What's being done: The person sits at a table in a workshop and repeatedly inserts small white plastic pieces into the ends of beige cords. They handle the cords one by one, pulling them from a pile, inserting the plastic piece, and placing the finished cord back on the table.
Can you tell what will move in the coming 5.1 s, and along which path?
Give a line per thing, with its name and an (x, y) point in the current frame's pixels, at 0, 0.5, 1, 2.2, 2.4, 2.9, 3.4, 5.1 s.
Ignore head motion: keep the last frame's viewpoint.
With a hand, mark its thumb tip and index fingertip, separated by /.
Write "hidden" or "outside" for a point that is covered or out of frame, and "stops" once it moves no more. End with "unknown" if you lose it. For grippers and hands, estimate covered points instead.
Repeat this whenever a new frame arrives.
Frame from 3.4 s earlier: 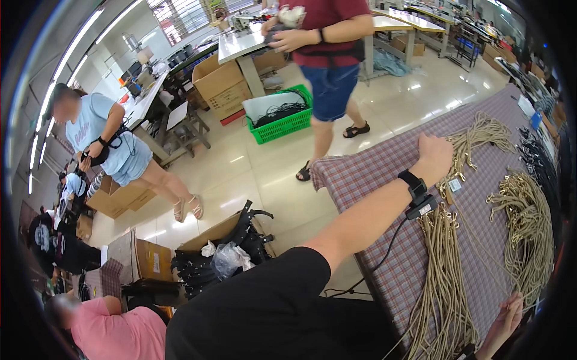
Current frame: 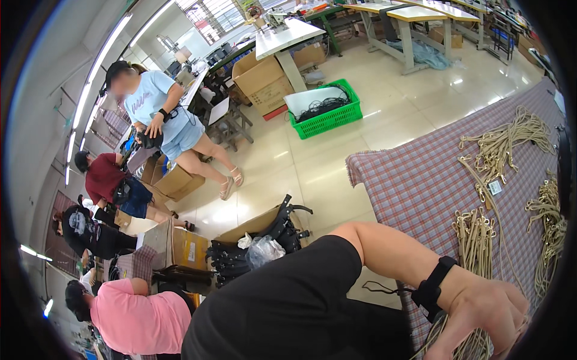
beige cord with gold clasps: (499, 220) (496, 216) (495, 235) (514, 216) (512, 216) (503, 233) (503, 222) (510, 223)
left hand: outside (508, 318)/(532, 294) (508, 323)/(502, 325) (527, 248)/(524, 251) (525, 253)/(525, 251) (485, 330)/(510, 312) (496, 324)/(496, 320) (499, 316)/(500, 313)

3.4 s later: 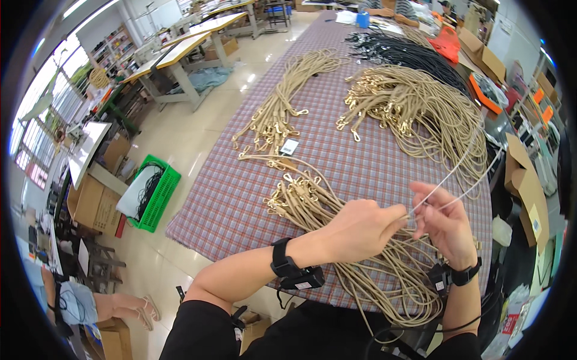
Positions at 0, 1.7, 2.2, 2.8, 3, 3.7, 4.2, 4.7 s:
beige cord with gold clasps: (311, 167) (323, 159) (322, 149) (323, 155) (325, 153) (357, 160) (353, 150) (355, 151)
thin white plastic threading strip: (435, 191) (449, 196) (433, 183) (423, 215) (421, 207) (411, 209) (407, 203) (408, 202)
left hand: (403, 227)/(399, 224) (398, 219)/(396, 217) (376, 199)/(377, 195) (409, 223)/(404, 221) (402, 217)/(402, 212) (393, 211)/(397, 210) (390, 209)/(391, 208) (390, 210)/(392, 208)
right hand: (424, 211)/(412, 189) (447, 191)/(446, 199) (467, 174)/(462, 177) (426, 213)/(430, 218) (439, 199)/(442, 208) (438, 246)/(436, 238) (436, 244)/(439, 236) (436, 240)/(440, 233)

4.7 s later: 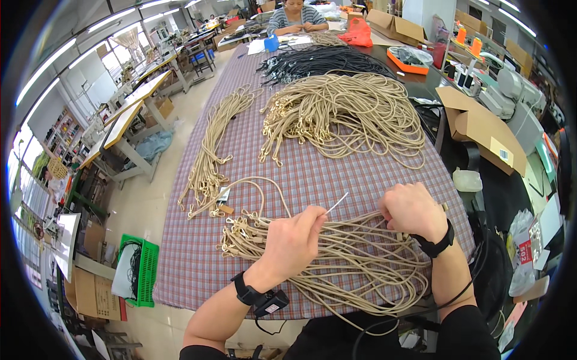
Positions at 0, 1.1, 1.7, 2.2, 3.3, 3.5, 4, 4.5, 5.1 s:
beige cord with gold clasps: (268, 179) (268, 183) (268, 183) (269, 183) (257, 189) (256, 191) (258, 193) (292, 180) (298, 162)
thin white plastic threading strip: (337, 203) (341, 208) (342, 209) (342, 218) (350, 185) (340, 206) hidden hidden (403, 160)
small beige sleeve: hidden (352, 194) (355, 198) (349, 213) hidden hidden (330, 217) (365, 166) (393, 146)
left hand: (322, 218)/(323, 215) (325, 219)/(327, 215) (326, 220)/(329, 216) (329, 228)/(331, 222) (312, 209)/(309, 208) (318, 217)/(316, 215) (328, 221)/(326, 217) (273, 186)/(265, 184) (222, 173)/(220, 175)
right hand: (393, 223)/(394, 215) (355, 188)/(354, 197) (354, 194)/(354, 201) (348, 215)/(351, 212) (385, 173)/(389, 168) (355, 199)/(351, 186) (340, 222)/(339, 215) (377, 168)/(376, 167) (403, 146)/(404, 148)

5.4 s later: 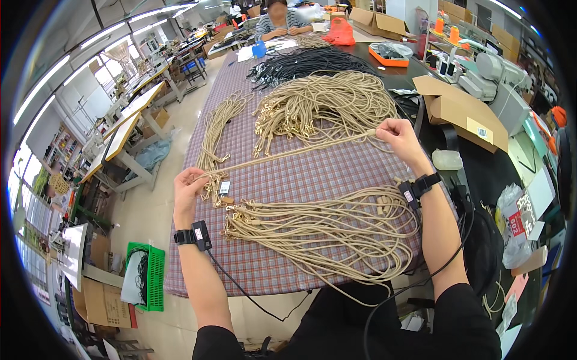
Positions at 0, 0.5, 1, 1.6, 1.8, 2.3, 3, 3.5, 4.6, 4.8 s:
beige cord with gold clasps: (288, 154) (290, 152) (279, 151) (265, 179) (265, 178) (265, 183) (246, 188) (245, 188) (253, 190) (244, 194)
thin white plastic threading strip: (379, 145) (378, 144) (378, 143) hidden hidden hidden (360, 159) hidden (321, 205) (323, 195)
small beige sleeve: (371, 133) (364, 136) (366, 133) (327, 168) (328, 166) (320, 178) (312, 193) (313, 197) hidden hidden
left hand: (207, 179)/(205, 174) (206, 173)/(204, 173) (199, 173)/(197, 171) (182, 197)/(182, 193) (181, 197)/(181, 193) (216, 171)/(208, 159) (305, 197)/(305, 192) (306, 202)/(307, 199) (317, 211)/(311, 213) (313, 205)/(307, 207)
right hand: (376, 132)/(378, 137) (371, 135)/(374, 138) (372, 133)/(382, 136) (339, 163)/(337, 162) (338, 164)/(340, 163) (334, 176)/(335, 176) (324, 192)/(322, 187) (322, 198)/(317, 192) (326, 209)/(333, 203) (337, 189)/(339, 187)

